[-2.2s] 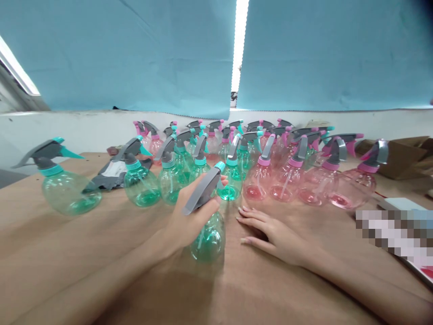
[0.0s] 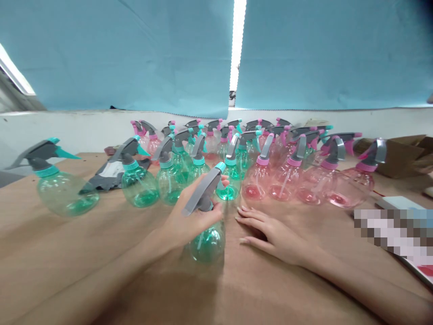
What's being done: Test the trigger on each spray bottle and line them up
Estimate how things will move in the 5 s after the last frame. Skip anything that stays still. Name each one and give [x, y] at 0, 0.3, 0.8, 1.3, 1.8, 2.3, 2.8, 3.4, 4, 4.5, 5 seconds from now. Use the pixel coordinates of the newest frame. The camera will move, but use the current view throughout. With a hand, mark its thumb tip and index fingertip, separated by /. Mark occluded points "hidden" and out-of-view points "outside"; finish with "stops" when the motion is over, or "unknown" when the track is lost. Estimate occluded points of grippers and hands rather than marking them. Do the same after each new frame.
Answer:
left hand: [217, 204]/[226, 182] [220, 203]/[226, 173] [220, 204]/[226, 174] [219, 206]/[226, 190] [218, 205]/[224, 190] [220, 202]/[227, 176] [217, 203]/[224, 180] [217, 204]/[226, 179] [218, 205]/[228, 182] [216, 209]/[221, 199] [226, 205]/[232, 179]

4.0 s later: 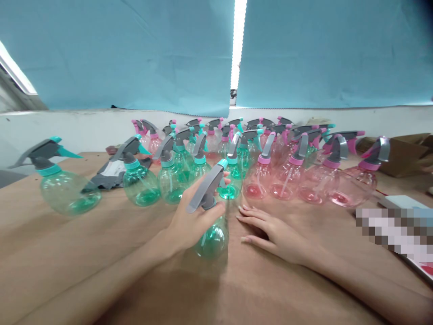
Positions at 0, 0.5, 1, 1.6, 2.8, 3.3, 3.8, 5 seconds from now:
green spray bottle with grey trigger head: [210, 223] [209, 225] [211, 225] [211, 223] [139, 251] [79, 222] [94, 204] [106, 182]
green spray bottle with grey trigger head: [141, 179] [141, 179] [141, 179] [141, 179] [141, 179] [141, 179] [141, 179] [139, 188]
left hand: [219, 204]/[229, 180] [218, 207]/[223, 197] [228, 203]/[234, 178] [227, 204]/[228, 176] [119, 241]/[128, 230] [54, 208]/[59, 204] [82, 188]/[80, 186] [69, 220]/[77, 207]
right hand: [245, 242]/[236, 218] [245, 243]/[235, 218] [245, 242]/[236, 218] [244, 241]/[235, 218] [112, 306]/[141, 227] [43, 255]/[86, 204] [119, 202]/[136, 187] [120, 191]/[142, 173]

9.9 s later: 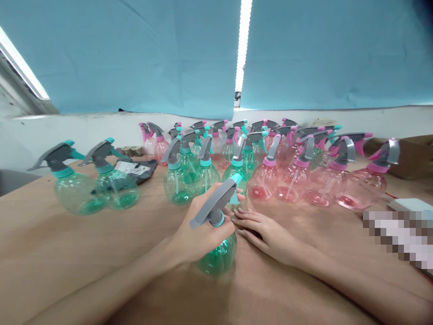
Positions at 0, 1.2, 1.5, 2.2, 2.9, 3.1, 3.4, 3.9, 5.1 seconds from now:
left hand: [230, 220]/[242, 196] [232, 219]/[242, 187] [232, 217]/[241, 187] [235, 217]/[243, 187] [234, 217]/[242, 199] unknown

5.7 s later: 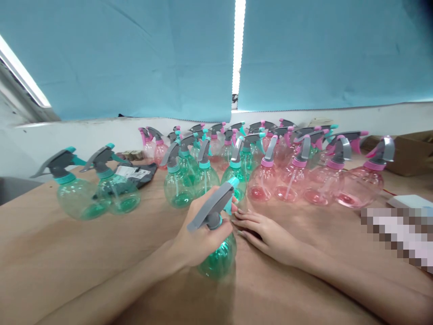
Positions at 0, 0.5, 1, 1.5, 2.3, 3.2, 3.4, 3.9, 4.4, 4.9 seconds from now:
green spray bottle with grey trigger head: [216, 241] [218, 239] [218, 239] [218, 240] [217, 241] [195, 242] [156, 238] [145, 204] [148, 194] [150, 191]
left hand: [228, 219]/[232, 212] [233, 220]/[240, 192] [233, 219]/[241, 191] [232, 218]/[241, 192] [230, 221]/[239, 204] [202, 216]/[209, 198] [161, 210]/[159, 203] [145, 181]/[147, 180] [153, 172]/[153, 171] [155, 169]/[153, 168]
right hand: [241, 234]/[230, 228] [241, 234]/[229, 227] [241, 234]/[230, 227] [241, 234]/[230, 225] [241, 234]/[231, 228] [235, 231]/[229, 228] [222, 223]/[218, 222] [172, 194]/[179, 175] [162, 182]/[182, 166] [166, 180]/[180, 177]

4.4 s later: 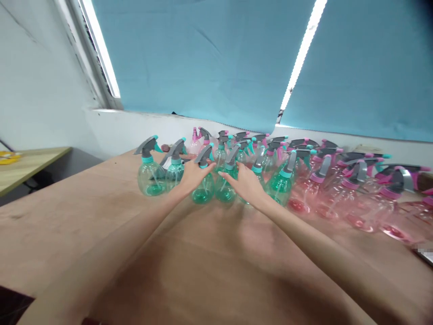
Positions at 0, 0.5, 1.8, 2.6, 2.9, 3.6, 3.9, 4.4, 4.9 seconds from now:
green spray bottle with grey trigger head: [227, 181] [227, 180] [235, 247] [272, 228] stops
left hand: [214, 163]/[212, 163] [215, 161]/[210, 160] [269, 218]/[265, 200] [292, 204]/[301, 189] [291, 206]/[300, 194] [291, 206]/[300, 192] [289, 205]/[298, 192] [293, 206]/[302, 191] [293, 205]/[302, 191]
right hand: [222, 173]/[235, 163] [222, 172]/[231, 172] [230, 252]/[233, 222] [295, 256]/[284, 231] [295, 256]/[283, 230] [295, 250]/[282, 226] [296, 246]/[282, 228] stops

